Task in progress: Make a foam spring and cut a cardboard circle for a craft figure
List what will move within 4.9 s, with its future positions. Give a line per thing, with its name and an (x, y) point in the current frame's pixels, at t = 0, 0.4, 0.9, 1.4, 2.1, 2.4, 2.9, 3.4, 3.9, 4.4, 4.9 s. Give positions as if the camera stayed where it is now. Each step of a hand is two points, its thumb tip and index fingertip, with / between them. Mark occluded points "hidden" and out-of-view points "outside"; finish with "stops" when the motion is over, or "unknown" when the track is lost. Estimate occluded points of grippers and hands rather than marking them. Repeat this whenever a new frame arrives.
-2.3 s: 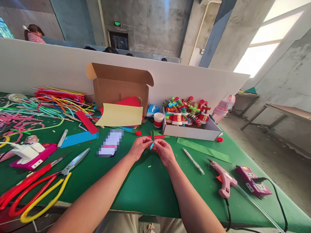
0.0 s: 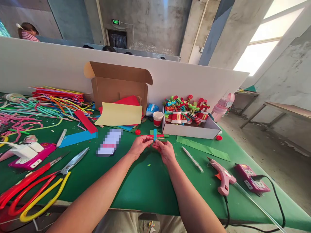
right hand: (154, 139)/(156, 140) (154, 140)/(155, 139) (153, 140)/(155, 140) (150, 143)/(152, 142) (152, 141)/(154, 140) (151, 141)/(155, 141) (152, 140)/(154, 141) (165, 133)/(162, 139) (154, 139)/(154, 140) (153, 139)/(154, 139) (156, 137)/(156, 138)

